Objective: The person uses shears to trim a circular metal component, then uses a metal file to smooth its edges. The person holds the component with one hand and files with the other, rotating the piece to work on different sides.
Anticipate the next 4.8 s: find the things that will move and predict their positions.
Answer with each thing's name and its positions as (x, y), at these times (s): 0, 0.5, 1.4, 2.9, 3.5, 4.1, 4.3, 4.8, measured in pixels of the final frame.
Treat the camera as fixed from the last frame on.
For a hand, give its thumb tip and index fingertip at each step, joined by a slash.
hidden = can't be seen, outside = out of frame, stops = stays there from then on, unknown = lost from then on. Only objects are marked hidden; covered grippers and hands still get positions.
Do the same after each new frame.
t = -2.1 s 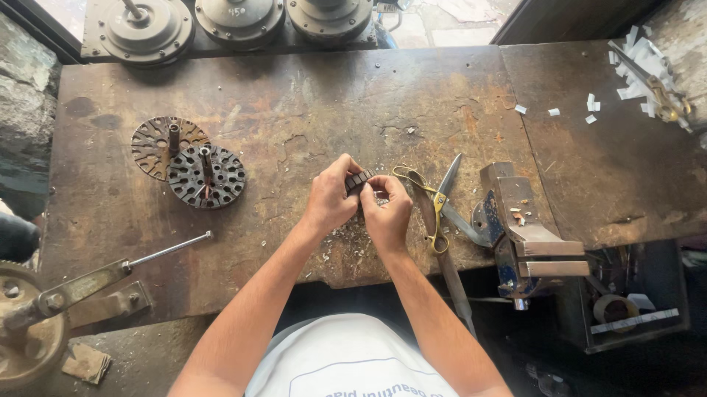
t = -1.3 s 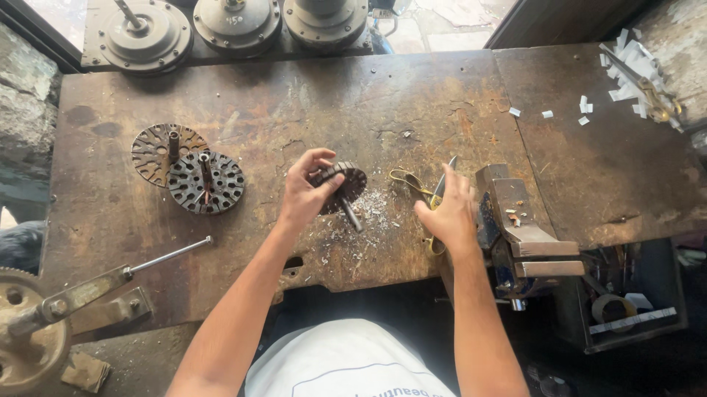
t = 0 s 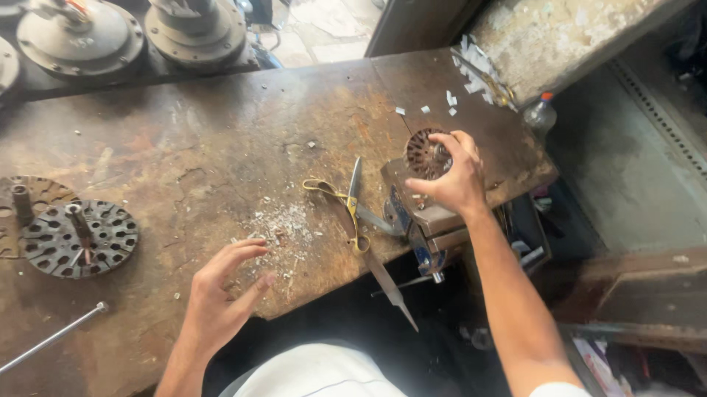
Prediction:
dark slotted metal stator with shaft: (429, 154) (255, 259) (229, 250) (235, 244) (227, 253) (228, 248) (228, 242) (230, 238)
brass-handled shears: (351, 204) (351, 204) (351, 204) (334, 255) (281, 240) (316, 213) (287, 233) (288, 258)
left hand: (269, 279)/(262, 253) (256, 252)/(248, 244) (228, 251)/(214, 234) (238, 244)/(225, 224) (240, 248)/(237, 223) (238, 245)/(235, 221) (234, 239)/(233, 218) (236, 237)/(221, 221)
right hand: (411, 191)/(432, 145) (237, 295)/(281, 218) (341, 268)/(355, 236) (308, 250)/(288, 233) (275, 253)/(291, 256) (282, 217)/(264, 219) (283, 244)/(274, 243) (266, 239)/(250, 230)

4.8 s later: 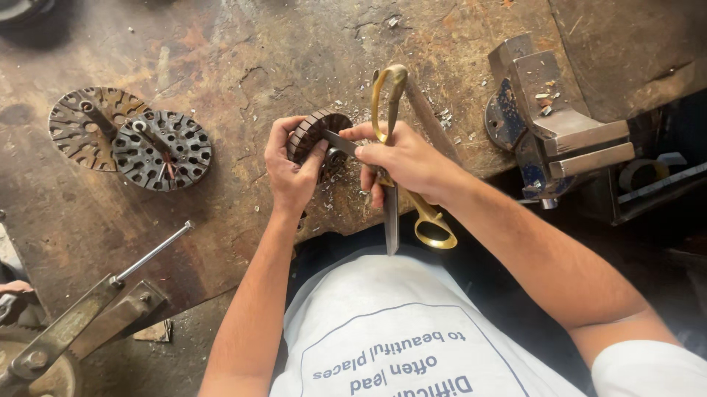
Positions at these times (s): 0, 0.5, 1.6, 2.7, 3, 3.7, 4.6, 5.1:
brass-handled shears: (386, 168) (392, 159) (359, 153) (386, 150) (382, 163) (399, 167) (379, 135) (383, 121)
left hand: (327, 140)/(310, 122) (323, 144)/(305, 120) (302, 135)/(290, 113) (316, 121)/(305, 106) (314, 120)/(305, 107) (312, 146)/(292, 119) (336, 119)/(331, 109) (329, 126)/(326, 116)
right hand: (362, 145)/(342, 134) (360, 138)/(345, 134) (340, 153)/(325, 136) (360, 131)/(340, 124) (368, 131)/(342, 124) (378, 162)/(358, 136) (378, 143)/(363, 132) (387, 129)/(368, 127)

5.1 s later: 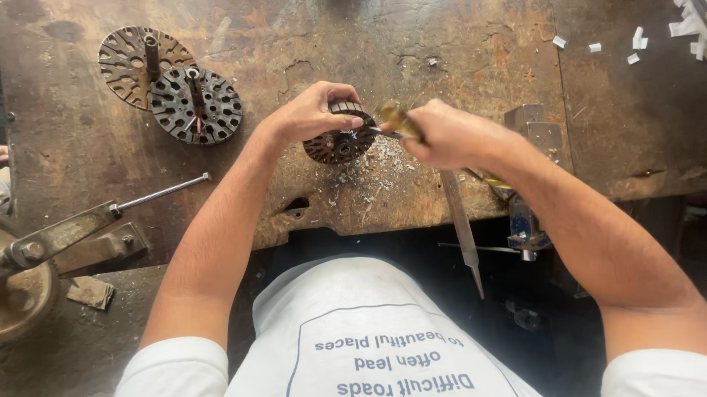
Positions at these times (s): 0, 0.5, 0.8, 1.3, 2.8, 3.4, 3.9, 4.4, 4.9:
dark slotted metal stator with shaft: (340, 133) (339, 131) (340, 122) (339, 126) (351, 137) (359, 116) (367, 120) (369, 126) (369, 129)
brass-handled shears: (413, 129) (417, 142) (410, 150) (387, 143) (395, 123) (415, 109) (398, 136) (445, 136) (444, 144)
left hand: (359, 122)/(357, 112) (351, 112)/(351, 104) (336, 106)/(335, 95) (336, 101)/(333, 100) (351, 101)/(349, 100) (360, 88)/(356, 82) (373, 87)/(367, 81) (364, 90)/(368, 91) (352, 123)/(350, 92)
right hand: (414, 137)/(394, 133) (401, 141)/(385, 127) (398, 134)/(380, 117) (384, 137)/(370, 122) (380, 118)/(379, 132) (396, 110)/(385, 97) (391, 122)/(387, 110) (425, 130)/(412, 118) (429, 138)/(422, 136)

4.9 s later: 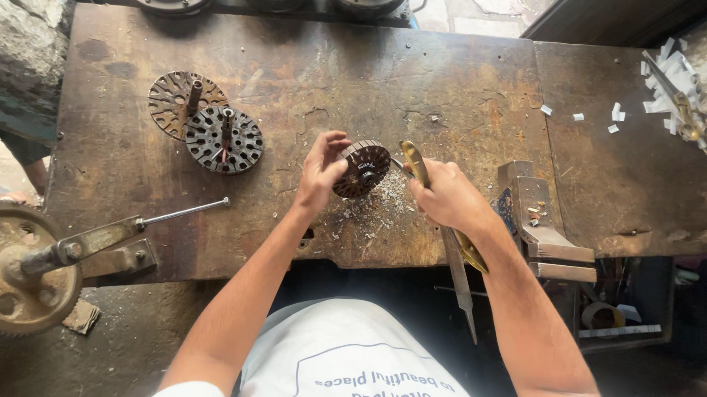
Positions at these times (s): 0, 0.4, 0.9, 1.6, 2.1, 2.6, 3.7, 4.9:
brass-handled shears: (426, 185) (434, 202) (434, 182) (443, 173) (438, 159) (415, 167) (436, 220) (467, 157)
left hand: (346, 162)/(347, 137) (352, 174)/(348, 153) (378, 141)/(379, 133) (382, 144)/(381, 144) (382, 153)/(381, 151) (376, 154)/(379, 153) (380, 143)/(382, 141) (353, 169)/(355, 146)
right hand: (413, 178)/(407, 178) (416, 192)/(411, 179) (414, 170)/(406, 155) (418, 167)/(409, 158) (421, 165)/(408, 155) (419, 174)/(402, 170) (414, 201)/(412, 184) (410, 207)/(412, 187)

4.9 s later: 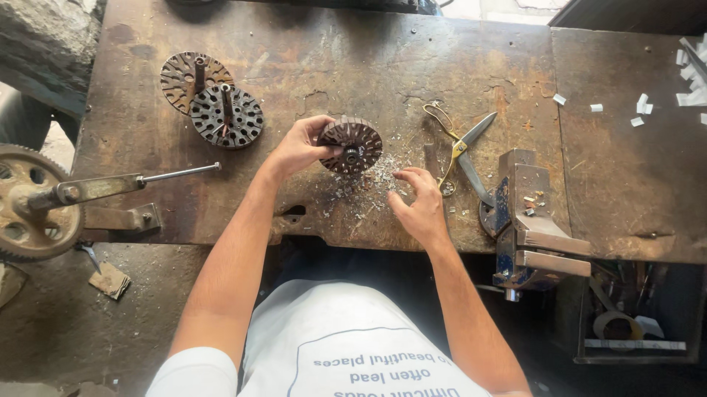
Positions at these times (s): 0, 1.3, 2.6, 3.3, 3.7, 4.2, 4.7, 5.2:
dark slotted metal stator with shaft: (350, 147) (280, 248) (372, 247) (350, 251) (360, 243) (368, 246) stops
brass-handled shears: (460, 147) (460, 147) (460, 147) (458, 140) (468, 114) (492, 115) stops
long flat metal file: (432, 165) (432, 165) (432, 165) (432, 165) (432, 165) (432, 165) (444, 230) (543, 352)
left hand: (342, 153)/(345, 130) (269, 278)/(260, 278) (369, 260)/(371, 245) (362, 261)/(357, 246) (372, 252)/(365, 239) (380, 254)/(374, 236) (375, 262)/(374, 246) (378, 258)/(373, 243)
right hand: (393, 194)/(398, 175) (317, 281)/(325, 225) (449, 261)/(464, 245) (439, 161)/(463, 139) (469, 137)/(471, 105) (463, 159)/(482, 133) (430, 282)/(429, 283) (422, 368)/(425, 364)

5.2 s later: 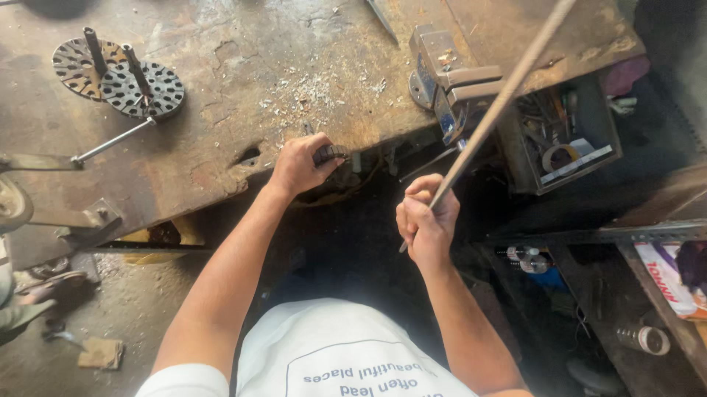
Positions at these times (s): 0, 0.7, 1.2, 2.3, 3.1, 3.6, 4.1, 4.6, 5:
long flat metal file: (492, 116) (429, 250) (405, 255) (367, 238) (374, 258) (365, 236) (366, 234) (378, 254) (372, 244)
left hand: (339, 158)/(328, 146) (340, 160)/(326, 151) (337, 162)/(329, 148) (335, 160)/(337, 124) (335, 162)/(324, 129) (337, 162)/(329, 129) (337, 157)/(328, 133) (336, 166)/(330, 151) (342, 160)/(336, 147)
right hand: (408, 193)/(409, 188) (370, 180)/(364, 172) (360, 186)/(357, 173) (352, 231)/(349, 223) (358, 258)/(363, 250) (352, 235)/(357, 224) (355, 240)/(360, 231) (364, 243)/(358, 238) (361, 227)/(356, 225)

